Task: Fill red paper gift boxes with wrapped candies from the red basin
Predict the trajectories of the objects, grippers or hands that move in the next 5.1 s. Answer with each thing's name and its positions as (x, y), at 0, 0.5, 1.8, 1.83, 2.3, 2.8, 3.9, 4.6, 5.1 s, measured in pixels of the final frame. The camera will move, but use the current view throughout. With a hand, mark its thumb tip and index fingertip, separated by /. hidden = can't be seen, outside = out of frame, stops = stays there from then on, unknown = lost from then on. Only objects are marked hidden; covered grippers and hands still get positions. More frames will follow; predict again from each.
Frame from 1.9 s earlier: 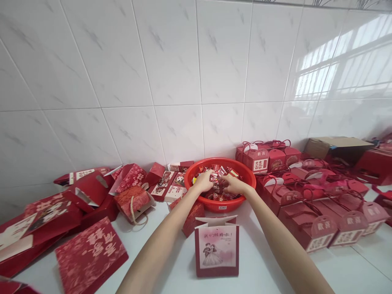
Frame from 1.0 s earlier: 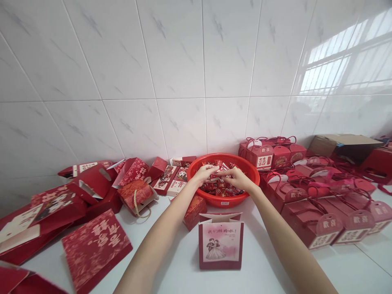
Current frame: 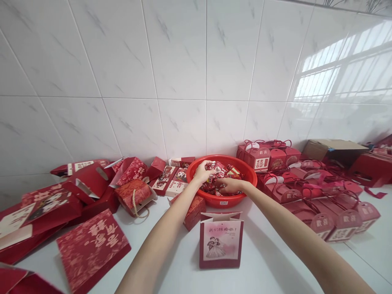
red gift box with pink wedding picture: (220, 242) (220, 242) (220, 242) (220, 242) (220, 242) (220, 242) (225, 240) (219, 231) (217, 232)
handful of red wrapped candies: (211, 167) (213, 169) (212, 165) (212, 164) (212, 169) (206, 246) (205, 245) (205, 233) (204, 226)
left hand: (219, 172)/(213, 164) (220, 175)/(216, 166) (219, 167)/(213, 161) (219, 167)/(213, 161) (216, 173)/(210, 159) (201, 250)/(212, 234) (205, 257)/(206, 240) unknown
right hand: (223, 192)/(214, 190) (220, 198)/(221, 193) (224, 166)/(226, 162) (225, 165)/(227, 162) (246, 180)/(238, 171) (236, 205)/(226, 194) (226, 193)/(209, 192) (210, 199)/(210, 200) (212, 206)/(210, 206)

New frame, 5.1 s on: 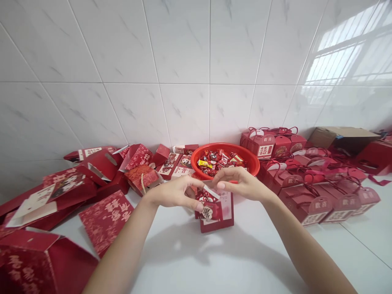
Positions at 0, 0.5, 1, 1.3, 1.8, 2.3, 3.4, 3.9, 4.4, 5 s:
red gift box with pink wedding picture: (219, 210) (214, 212) (214, 203) (215, 204) (213, 205) (214, 205) (212, 210) stops
handful of red wrapped candies: (208, 204) (209, 193) (196, 187) (196, 187) (195, 193) (195, 199) (192, 194) (201, 185) hidden hidden
left hand: (207, 212)/(214, 202) (213, 196)/(215, 189) (202, 186)/(209, 180) (201, 184)/(206, 179) (199, 190)/(204, 187) (199, 201)/(202, 199) (197, 192)/(200, 189) (205, 185)/(209, 176) (207, 180)/(205, 184) (210, 195)/(213, 179)
right hand: (215, 187)/(213, 187) (216, 199)/(219, 193) (229, 172)/(225, 170) (222, 174)/(216, 177) (227, 178)/(220, 183) (228, 174)/(222, 179) (221, 183)/(214, 184) (210, 185)/(209, 174) (220, 174)/(226, 165) (220, 179)/(225, 174)

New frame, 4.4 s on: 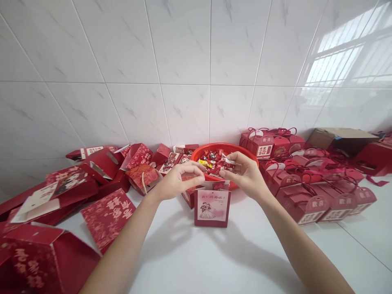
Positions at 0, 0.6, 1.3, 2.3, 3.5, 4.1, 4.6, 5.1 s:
red gift box with pink wedding picture: (212, 207) (213, 206) (213, 204) (215, 201) hidden (377, 195) stops
left hand: (206, 179)/(205, 182) (209, 193)/(212, 177) (208, 186)/(213, 178) (206, 186)/(209, 189) (210, 182)/(207, 179) (206, 183)/(206, 181) (199, 174)/(200, 173) (171, 158)/(158, 146)
right hand: (218, 172)/(225, 164) (219, 177)/(224, 173) (218, 175)/(217, 176) (224, 182)/(222, 183) unknown

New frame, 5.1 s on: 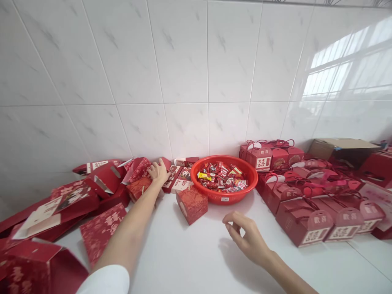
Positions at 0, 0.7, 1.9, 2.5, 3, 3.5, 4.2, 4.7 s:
red gift box with cartoon bride and groom: (163, 167) (216, 161) (216, 226) (221, 230) stops
handful of red wrapped candies: hidden hidden hidden hidden hidden (235, 172) (242, 169) (231, 171)
left hand: (172, 171)/(160, 160) (192, 152)/(190, 153) (214, 201)/(198, 212) (216, 193)/(207, 208) (213, 172)/(216, 182) (221, 184)/(226, 178) (221, 172)/(221, 176) (223, 168)/(222, 170)
right hand: (228, 223)/(223, 227) (234, 199)/(232, 192) (229, 196)/(233, 216) (228, 185)/(232, 175) (223, 174)/(230, 172) (234, 159)/(239, 164) (245, 155)/(246, 163) (226, 166)/(227, 168)

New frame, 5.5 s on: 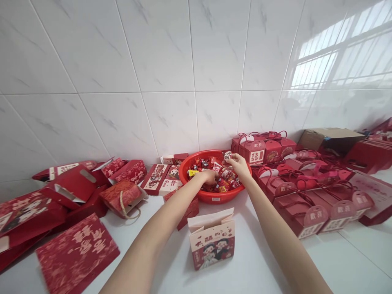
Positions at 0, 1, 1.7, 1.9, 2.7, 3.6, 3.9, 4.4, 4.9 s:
handful of red wrapped candies: (228, 157) (231, 158) (231, 160) (231, 160) (223, 161) (230, 157) (231, 152) (223, 162) (222, 184)
left hand: (216, 185)/(217, 182) (221, 175)/(215, 175) (225, 173)/(218, 176) (228, 175)/(219, 177) (227, 157)/(223, 165) (223, 176)/(222, 175) (223, 162)/(222, 162) (211, 172)/(208, 162) (205, 218)/(205, 222)
right hand: (224, 159)/(228, 159) (228, 158)/(229, 159) (228, 158)/(231, 160) (227, 158)/(230, 160) (222, 162)/(222, 161) (229, 155)/(231, 156) (234, 150)/(234, 152) (231, 158)/(227, 157) (234, 179)/(229, 180)

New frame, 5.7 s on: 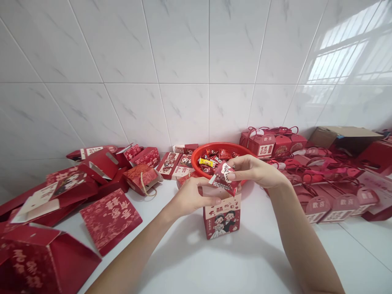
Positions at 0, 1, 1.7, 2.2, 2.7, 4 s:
red gift box with cartoon bride and groom: (222, 216) (221, 213) (222, 213) (221, 212) (217, 208) (231, 216)
handful of red wrapped candies: (224, 177) (224, 185) (222, 186) hidden hidden hidden
left hand: (222, 201)/(225, 189) (222, 203)/(224, 185) (222, 203)/(222, 185) (217, 198)/(220, 184) (207, 186)/(212, 189) (210, 196)/(210, 199)
right hand: (228, 178)/(226, 179) (230, 186)/(229, 188) (227, 187)/(226, 188) (227, 183)/(225, 182) (225, 181)/(233, 187) unknown

